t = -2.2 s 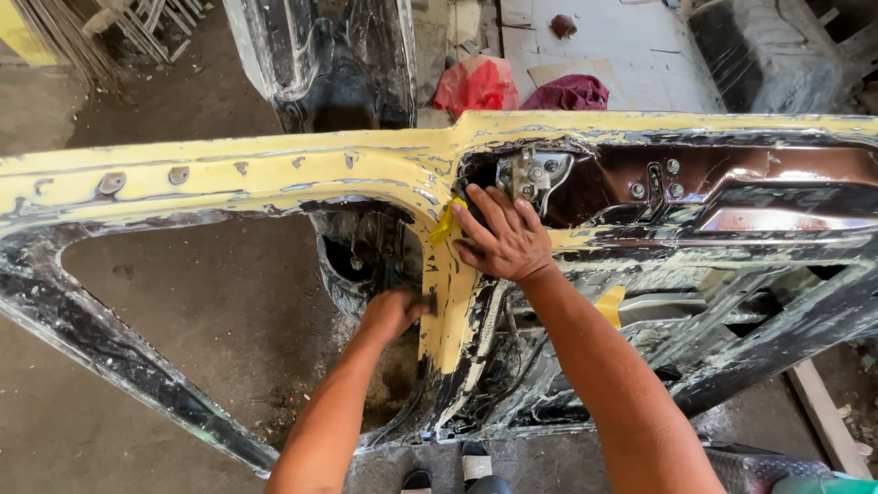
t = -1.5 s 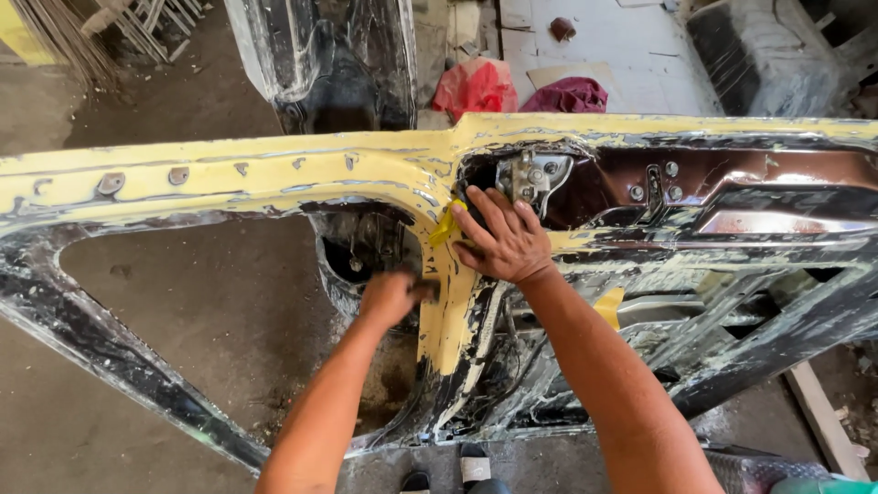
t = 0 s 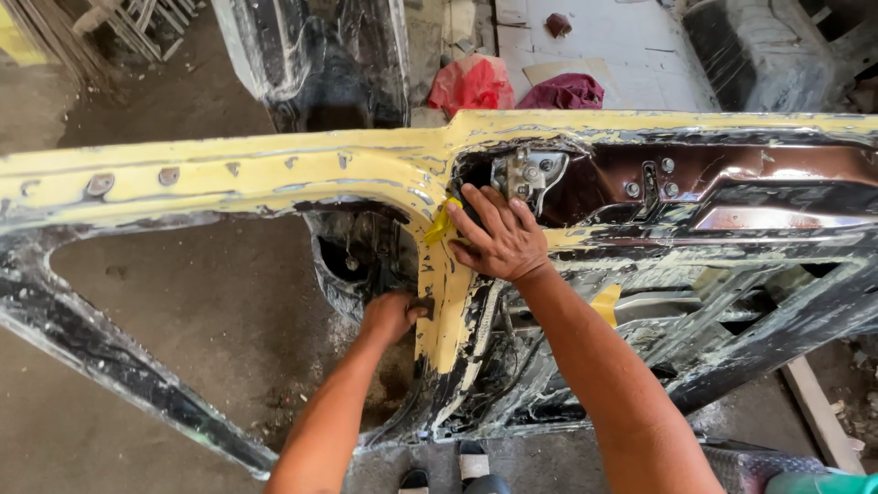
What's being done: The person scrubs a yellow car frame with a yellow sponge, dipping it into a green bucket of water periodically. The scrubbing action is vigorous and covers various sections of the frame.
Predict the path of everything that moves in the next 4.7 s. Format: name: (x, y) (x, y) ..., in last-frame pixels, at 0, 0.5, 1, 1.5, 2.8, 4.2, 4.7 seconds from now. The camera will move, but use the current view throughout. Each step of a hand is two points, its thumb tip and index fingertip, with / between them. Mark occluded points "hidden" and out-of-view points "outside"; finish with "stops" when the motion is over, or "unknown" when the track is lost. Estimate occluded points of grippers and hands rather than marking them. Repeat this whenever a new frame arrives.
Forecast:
small gray sandpaper piece: (421, 306) (418, 310) (413, 305) (378, 313) (460, 248) (463, 247) (462, 265)
yellow and dark sponge: (446, 218) (447, 217) (440, 204) (436, 286) (649, 158) stops
left hand: (426, 310)/(420, 303) (422, 312)/(414, 308) (419, 311)/(403, 309) (389, 317)/(378, 321) (468, 253)/(444, 260) (473, 252)/(438, 253) (472, 269)/(433, 264)
right hand: (454, 237)/(450, 201) (455, 236)/(453, 199) (398, 235)/(391, 223) (427, 315)/(425, 309) (603, 167)/(618, 157) (598, 164)/(615, 155) (595, 164)/(612, 152)

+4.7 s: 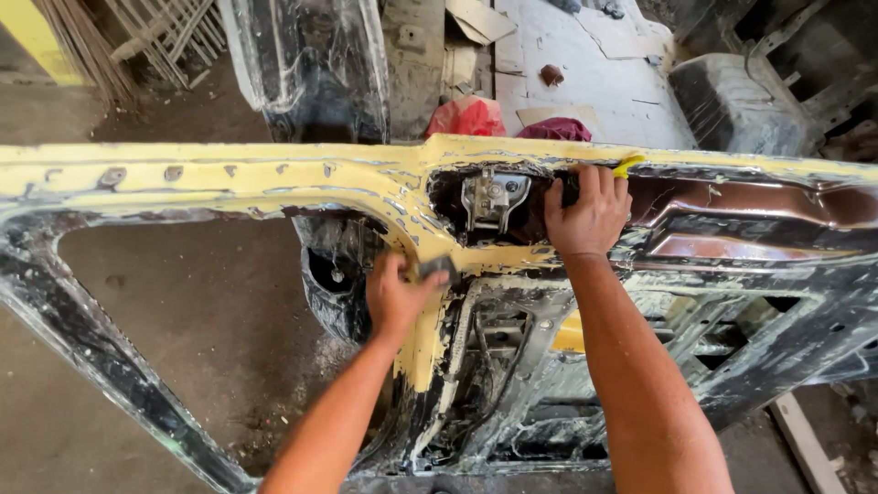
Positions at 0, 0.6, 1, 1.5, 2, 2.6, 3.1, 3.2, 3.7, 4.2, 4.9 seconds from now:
small gray sandpaper piece: (436, 270) (426, 332) (433, 290) (435, 290) (433, 289) (424, 337) (430, 326) (437, 284) (435, 295) (434, 295) (429, 292)
left hand: (445, 275)/(409, 268) (437, 332)/(409, 316) (443, 296)/(415, 290) (443, 296)/(413, 293) (444, 297)/(418, 289) (433, 340)/(414, 320) (438, 331)/(421, 318) (446, 283)/(419, 278) (443, 296)/(413, 289) (441, 298)/(414, 283) (435, 294)/(414, 292)

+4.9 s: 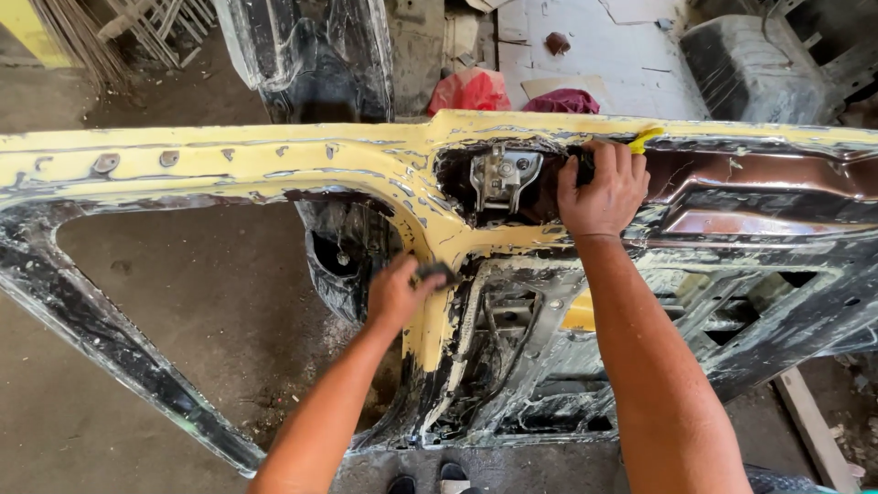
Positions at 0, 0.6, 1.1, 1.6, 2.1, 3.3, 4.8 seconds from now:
small gray sandpaper piece: (435, 276) (425, 324) (417, 284) (372, 295) (413, 266) (377, 193) (359, 195)
yellow and dark sponge: (616, 151) (614, 146) (616, 156) (446, 267) (523, 202) (596, 154) (596, 155)
left hand: (441, 278)/(420, 276) (433, 322)/(419, 319) (423, 285)/(410, 291) (376, 296)/(364, 312) (418, 265)/(400, 270) (393, 197)/(383, 215) (378, 197)/(360, 206)
right hand: (572, 160)/(586, 148) (572, 156)/(586, 146) (581, 150)/(592, 148) (426, 292)/(415, 270) (507, 244)/(487, 228) (576, 156)/(603, 128) (578, 155)/(604, 127)

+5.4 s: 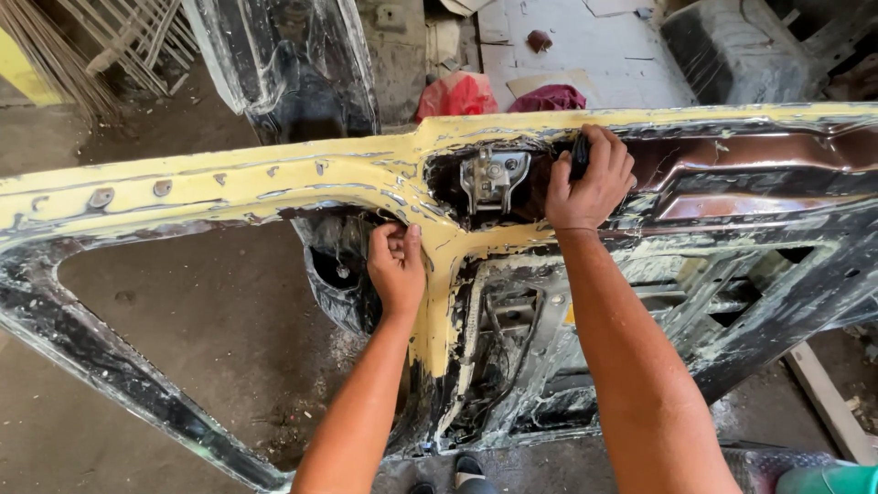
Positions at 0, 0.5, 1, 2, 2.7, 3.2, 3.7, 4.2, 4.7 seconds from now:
small gray sandpaper piece: (399, 233) (396, 219) (435, 228) (463, 261) (425, 227) (440, 234) (457, 248) (484, 240) (502, 240)
yellow and dark sponge: (580, 154) (579, 152) (579, 150) (583, 154) (581, 155) (581, 158) (580, 160) (575, 167) (560, 177)
left hand: (420, 229)/(405, 231) (400, 227)/(393, 234) (446, 275)/(433, 229) (454, 300)/(467, 256) (447, 279)/(442, 235) (447, 282)/(444, 238) (455, 302)/(460, 262) (488, 289)/(488, 247) (513, 283)/(498, 241)
right hand: (564, 155)/(585, 127) (562, 155)/(584, 126) (561, 154)/(585, 124) (566, 155)/(589, 127) (565, 157)/(588, 128) (565, 160)/(587, 131) (564, 162)/(585, 134) (564, 165)/(578, 138) (540, 186)/(544, 157)

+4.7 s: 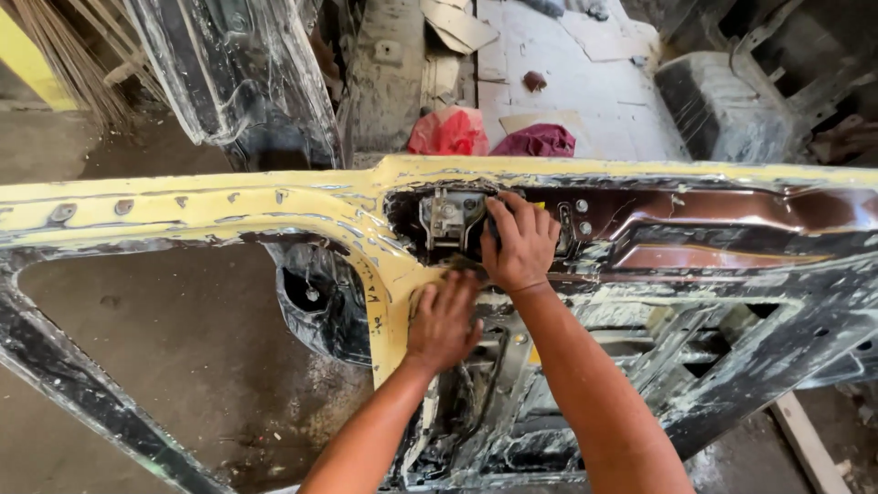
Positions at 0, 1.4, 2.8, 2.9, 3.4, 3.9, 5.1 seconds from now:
small gray sandpaper piece: (464, 272) (372, 254) (403, 284) (402, 288) (403, 324) (395, 279) (436, 261)
yellow and dark sponge: (508, 218) (509, 217) (506, 218) (504, 218) (473, 242) (468, 256) (530, 220)
left hand: (472, 315)/(459, 273) (406, 291)/(380, 256) (392, 321)/(405, 290) (389, 332)/(408, 295) (376, 355)/(398, 333) (384, 324)/(395, 290) (468, 304)/(444, 264)
right hand: (489, 225)/(492, 198) (488, 229)/(486, 201) (489, 229)/(488, 202) (486, 229)/(487, 202) (457, 243)/(468, 222) (449, 263)/(460, 240) (518, 219)/(532, 196)

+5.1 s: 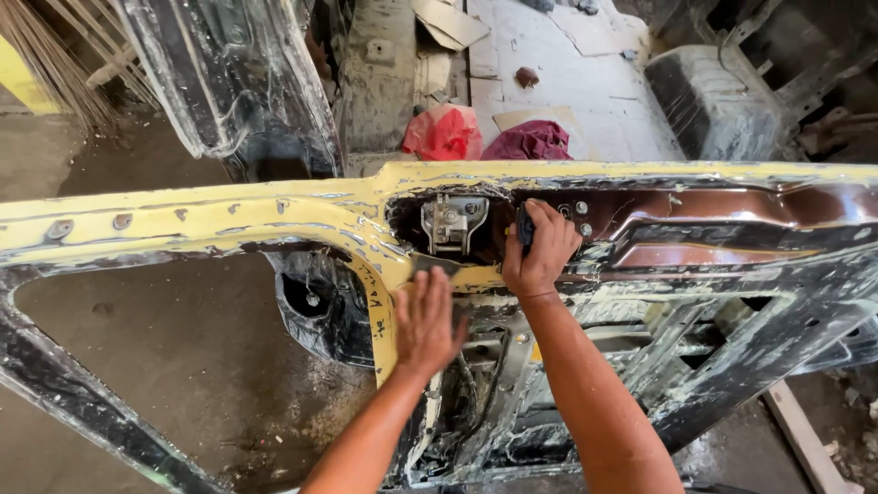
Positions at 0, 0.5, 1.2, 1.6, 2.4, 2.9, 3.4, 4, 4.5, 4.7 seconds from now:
small gray sandpaper piece: (434, 268) (478, 269) (438, 286) (425, 285) (458, 277) (433, 282) (390, 285) (396, 274) (390, 280) (405, 340)
left hand: (466, 310)/(441, 270) (500, 326)/(491, 278) (466, 328)/(446, 289) (449, 328)/(434, 290) (455, 322)/(469, 281) (452, 324)/(442, 285) (422, 325)/(404, 287) (409, 317)/(403, 276) (398, 327)/(391, 292) (390, 379)/(402, 346)

